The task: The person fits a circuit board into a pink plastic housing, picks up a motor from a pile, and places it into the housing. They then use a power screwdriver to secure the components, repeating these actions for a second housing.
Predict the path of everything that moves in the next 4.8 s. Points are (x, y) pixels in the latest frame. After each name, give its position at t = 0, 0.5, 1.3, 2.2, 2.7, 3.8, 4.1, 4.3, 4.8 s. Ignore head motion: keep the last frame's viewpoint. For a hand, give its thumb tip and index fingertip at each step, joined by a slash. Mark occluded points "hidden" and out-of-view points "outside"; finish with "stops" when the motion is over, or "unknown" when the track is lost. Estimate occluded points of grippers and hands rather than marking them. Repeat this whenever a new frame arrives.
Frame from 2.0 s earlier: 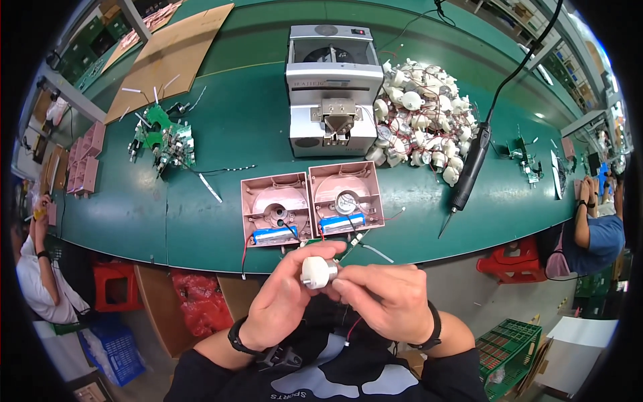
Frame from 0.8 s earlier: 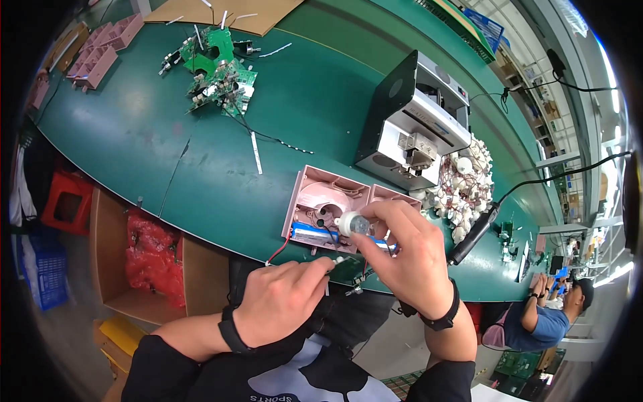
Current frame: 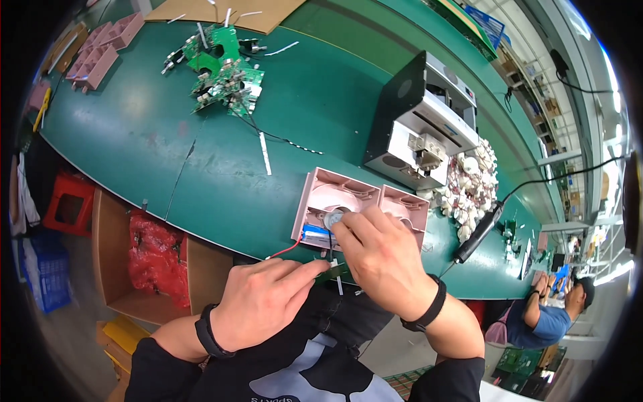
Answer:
pink plastic housing: (337, 209) (338, 210) (337, 213) (345, 203) (349, 206) (344, 204) (347, 204) (350, 207) (351, 210)
small white and silver motor: (336, 219) (336, 216) (335, 217) (344, 209) (347, 212) (343, 209) (346, 209) (349, 212) (350, 214)
black power screwdriver: (479, 233) (479, 233) (467, 232) (550, 212) (522, 158) (506, 238) (534, 227) (537, 166) (512, 243)
left hand: (308, 284)/(321, 269) (316, 201)/(325, 172) (338, 221)/(345, 181) (346, 209)/(355, 161) (349, 210)/(359, 147) (346, 207)/(350, 170) (348, 208)/(352, 168) (350, 209)/(354, 170) (347, 212)/(357, 174)
right hand: (351, 248)/(336, 225) (356, 250)/(341, 227) (480, 219)/(485, 221) (578, 192)/(566, 178) (542, 118)/(530, 116) (508, 219)/(500, 209) (545, 207)/(533, 193) (554, 132)/(540, 123) (532, 229)/(519, 207)

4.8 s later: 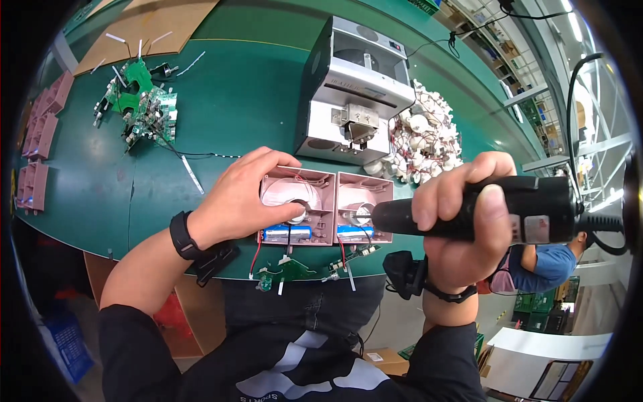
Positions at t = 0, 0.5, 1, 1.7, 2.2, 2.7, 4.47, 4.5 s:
pink plastic housing: (297, 206) (298, 210) (301, 208) (301, 209) (303, 207) (308, 214) stops
black power screwdriver: (477, 211) (444, 192) (528, 178) (320, 230) (309, 183) (498, 113) (495, 208) (493, 209)
left hand: (293, 210)/(293, 168) (293, 213)/(294, 169) (296, 217)/(299, 167) (297, 216)/(298, 171) (298, 220)/(301, 172) (285, 177)/(281, 159) (302, 173)/(293, 146) (299, 167)/(288, 135)
right hand: (497, 192)/(476, 166) (460, 191)/(452, 169) (537, 143)/(511, 118) (473, 209)/(433, 166) (381, 198)/(386, 162) (526, 77)/(496, 70) (505, 162)/(497, 166) (505, 162)/(497, 166)

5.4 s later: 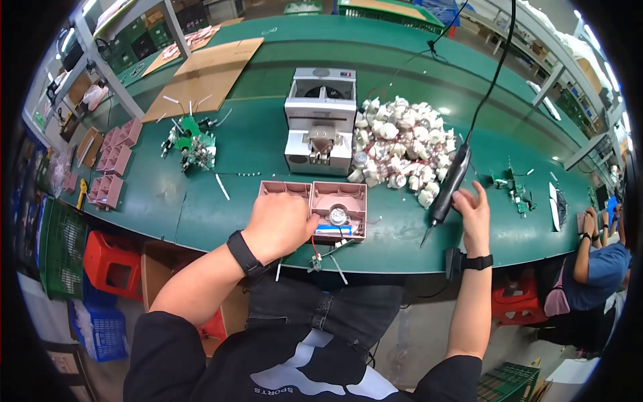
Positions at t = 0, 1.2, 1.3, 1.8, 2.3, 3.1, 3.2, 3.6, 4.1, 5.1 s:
pink plastic housing: (284, 201) (258, 60) (273, 66) (318, 61) stops
pink plastic housing: (339, 211) (287, 55) (299, 62) (350, 62) stops
pink plastic housing: hidden hidden hidden hidden (91, 193) (134, 206) (150, 210) (260, 209) (285, 207) (285, 207)
pink plastic housing: hidden hidden hidden hidden (106, 188) (157, 200) (177, 204) (300, 210) (316, 205) (316, 205)
green circuit board with wire: hidden hidden hidden hidden hidden hidden hidden hidden (195, 156) (257, 232)
left hand: (314, 219)/(294, 221) (265, 58)/(260, 58) (281, 65)/(273, 63) (300, 88)/(291, 94) (109, 187)/(105, 186) (141, 212)/(138, 215) (161, 215)/(157, 217) (287, 225)/(282, 230) (185, 166)/(181, 159) (233, 235)/(233, 236)
right hand: (458, 191)/(471, 181) (470, 244)/(468, 248) (469, 245)/(468, 249) (471, 237)/(474, 241) (463, 244)/(469, 243) (330, 260)/(331, 252) (303, 265)/(305, 251) (339, 257)/(346, 232) (399, 257)/(400, 248) (330, 274)/(337, 256)

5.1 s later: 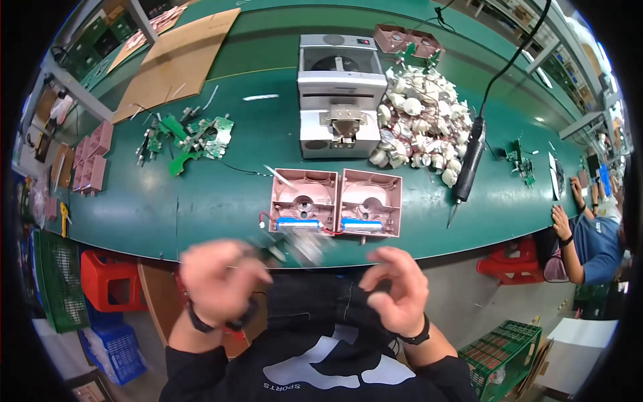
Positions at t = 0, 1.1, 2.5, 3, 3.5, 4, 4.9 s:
pink plastic housing: (303, 202) (300, 203) (297, 227) (259, 235) (283, 221) (292, 203) (292, 203)
green circuit board with wire: (286, 247) (344, 361) (289, 324) (277, 302) (301, 275) (303, 251) (303, 251)
green circuit board with wire: (215, 138) (215, 138) (215, 138) (215, 138) (215, 138) (215, 138) (341, 290)
left hand: (257, 256)/(256, 256) (283, 240)/(270, 164) (292, 275)/(254, 188) (259, 284)/(214, 190) (276, 258)/(247, 187) (239, 230)/(235, 185) (309, 238)/(331, 242)
right hand: (372, 277)/(375, 256) (344, 348)/(352, 335) (315, 297)/(301, 296) (295, 282)/(294, 257) (303, 275)/(300, 267) (326, 304)/(332, 289) (341, 299)/(373, 266)

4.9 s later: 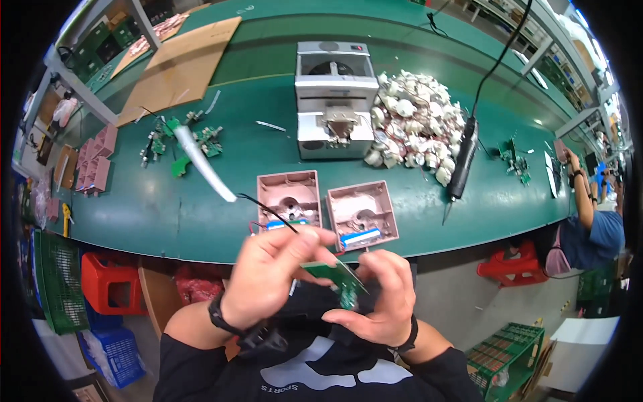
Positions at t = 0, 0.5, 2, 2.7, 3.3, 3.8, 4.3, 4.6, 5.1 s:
pink plastic housing: (362, 215) (362, 215) (387, 229) (379, 223) (381, 248) (369, 214) (348, 196) stops
green circuit board with wire: (337, 277) (425, 344) (406, 301) (398, 289) (387, 307) (361, 263) (361, 235) stops
left hand: (306, 230)/(328, 236) (374, 268)/(398, 305) (356, 269)/(388, 238) (343, 270)/(376, 241) (352, 294)/(383, 268) (347, 251)/(366, 229) (330, 234)/(341, 208) (310, 252)/(313, 203) (325, 236)/(329, 210)
right hand: (338, 291)/(368, 257) (436, 330)/(426, 341) (399, 299)/(398, 295) (392, 294)/(396, 283) (384, 263)/(382, 243) (366, 273)/(368, 267) (446, 183)/(458, 167) (429, 186)/(441, 168) (433, 195)/(441, 168)

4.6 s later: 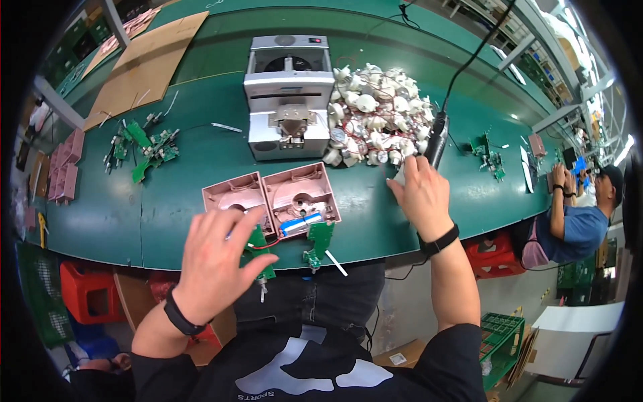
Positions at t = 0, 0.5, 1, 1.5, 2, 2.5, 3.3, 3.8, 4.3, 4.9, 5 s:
small white and silver motor: hidden (416, 176) (397, 211) (348, 280) (338, 278) (309, 204) stops
small white and silver motor: hidden (410, 189) (387, 237) (317, 281) (296, 292) (265, 319) (262, 265) (260, 268) (265, 278) (234, 209) (235, 211)
left hand: (266, 258)/(264, 207) (282, 240)/(284, 213) (304, 302)/(307, 257) (334, 279)/(349, 248) (327, 294)/(326, 263) (269, 329)/(295, 313) (269, 281)/(270, 245) (277, 279)/(263, 246) (272, 288)/(266, 258) (241, 217)/(228, 200) (243, 218)/(229, 202)
right hand: (394, 182)/(407, 164) (397, 193)/(406, 164) (366, 250)/(406, 169) (342, 322)/(379, 269) (339, 299)/(343, 269) (334, 213)/(318, 198) (347, 223)/(321, 205) (302, 282)/(286, 264) (287, 300)/(287, 284) (279, 290)/(283, 271) (279, 288)/(284, 269)

